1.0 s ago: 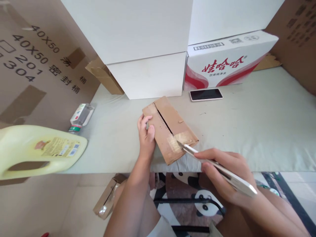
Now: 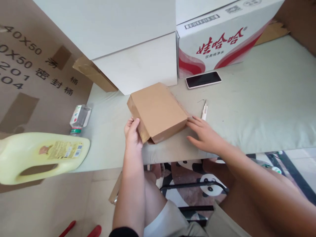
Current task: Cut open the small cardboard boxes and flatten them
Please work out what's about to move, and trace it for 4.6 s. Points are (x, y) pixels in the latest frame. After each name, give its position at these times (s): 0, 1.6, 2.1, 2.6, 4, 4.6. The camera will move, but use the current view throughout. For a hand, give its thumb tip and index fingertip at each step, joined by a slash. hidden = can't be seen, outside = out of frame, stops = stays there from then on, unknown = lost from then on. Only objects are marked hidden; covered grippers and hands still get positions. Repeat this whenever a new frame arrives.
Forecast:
small brown cardboard box: (158, 113) (169, 128) (166, 123) (164, 117) (258, 35) (258, 35)
right hand: (189, 135)/(184, 125) (218, 110)/(216, 124) (216, 108)/(211, 113) (201, 120)/(206, 128) unknown

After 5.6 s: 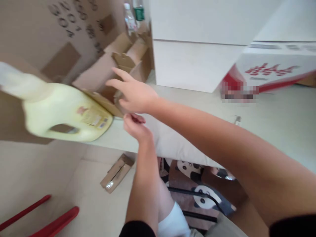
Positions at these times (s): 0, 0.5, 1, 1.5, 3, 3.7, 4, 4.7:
white utility knife: (238, 122) (238, 122) (238, 122) (238, 122) (238, 122) (238, 122) (234, 128) (244, 138)
small brown cardboard box: (105, 86) (126, 97) (210, 141) (199, 137) (195, 114) (181, 129) (185, 131) (199, 142)
left hand: (127, 115)/(133, 121) (106, 127)/(110, 129) (157, 107)/(172, 105) (194, 105)/(182, 102) (186, 121)/(188, 120) (190, 112)/(181, 101) (190, 113)/(181, 102) (200, 119)/(191, 108)
right hand: (125, 99)/(107, 86) (133, 102)/(133, 104) (271, 175)/(242, 146) (231, 154)/(247, 132) (239, 146)/(234, 127) (240, 135)/(229, 128) (228, 133)/(228, 128) (250, 144)/(240, 138)

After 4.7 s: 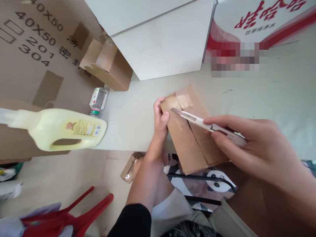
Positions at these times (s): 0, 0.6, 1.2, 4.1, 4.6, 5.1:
white utility knife: (210, 127) (220, 122) (212, 125) (228, 120) stops
small brown cardboard box: (194, 130) (196, 131) (194, 132) (198, 120) (204, 111) (199, 103)
left hand: (167, 113)/(163, 100) (168, 113)/(164, 100) (170, 115)/(166, 101) (168, 105)/(167, 103) unknown
right hand: (216, 133)/(205, 128) (215, 127)/(205, 117) (208, 125)/(197, 121) (215, 115)/(208, 111) (248, 108)/(240, 91) (208, 128)/(205, 117)

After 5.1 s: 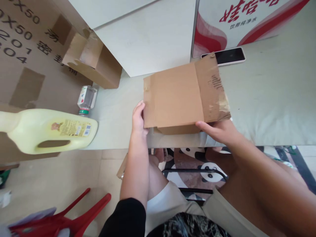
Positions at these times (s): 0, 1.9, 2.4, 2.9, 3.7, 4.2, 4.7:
small brown cardboard box: (185, 97) (170, 98) (293, 56) outside hidden hidden hidden
small brown cardboard box: (94, 62) (94, 62) (94, 62) (94, 62) (87, 71) (94, 84) (161, 118)
left hand: (144, 101)/(147, 104) (118, 101)/(131, 94) (117, 103)/(131, 97) (122, 102)/(133, 97) (96, 116)/(98, 115) (94, 121)/(100, 120) (94, 114)/(125, 105)
right hand: (194, 121)/(193, 112) (207, 107)/(210, 111) (306, 108)/outside outside (92, 82)/(90, 77) (102, 86)/(103, 89) unknown

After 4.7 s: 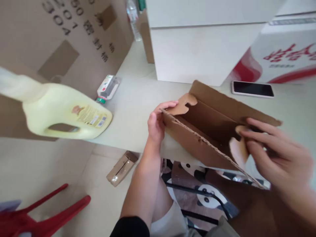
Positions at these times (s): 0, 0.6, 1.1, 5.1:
white utility knife: (246, 142) (246, 142) (246, 142) outside
small brown cardboard box: (215, 132) (228, 127) (218, 127) (210, 125)
left hand: (150, 109)/(173, 108) (194, 107)/(186, 99) (182, 110)/(187, 106) (194, 112)/(186, 104)

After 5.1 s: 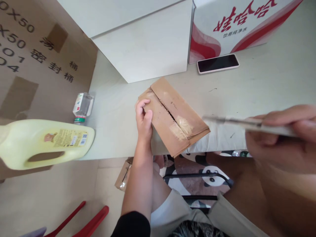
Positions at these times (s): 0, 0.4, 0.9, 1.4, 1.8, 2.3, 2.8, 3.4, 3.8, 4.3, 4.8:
white utility knife: (252, 125) (223, 109) (218, 111) (215, 112) (213, 112) (209, 107) (209, 107) hidden hidden hidden hidden
small brown cardboard box: (173, 117) (163, 116) (172, 117) (165, 116) (173, 109) (172, 111) (177, 107) (177, 109) (180, 110) (190, 105) (191, 105)
left hand: (150, 110)/(147, 103) (134, 110)/(135, 104) (148, 112)/(148, 102) (140, 110)/(140, 103) (145, 107)/(147, 103) (146, 108)/(152, 111) (146, 108)/(140, 105) (143, 106)/(153, 111) (148, 110)/(156, 109) (162, 126)/(161, 104) (168, 136)/(159, 102)
right hand: (269, 119)/(243, 128) (214, 116)/(213, 107) unknown

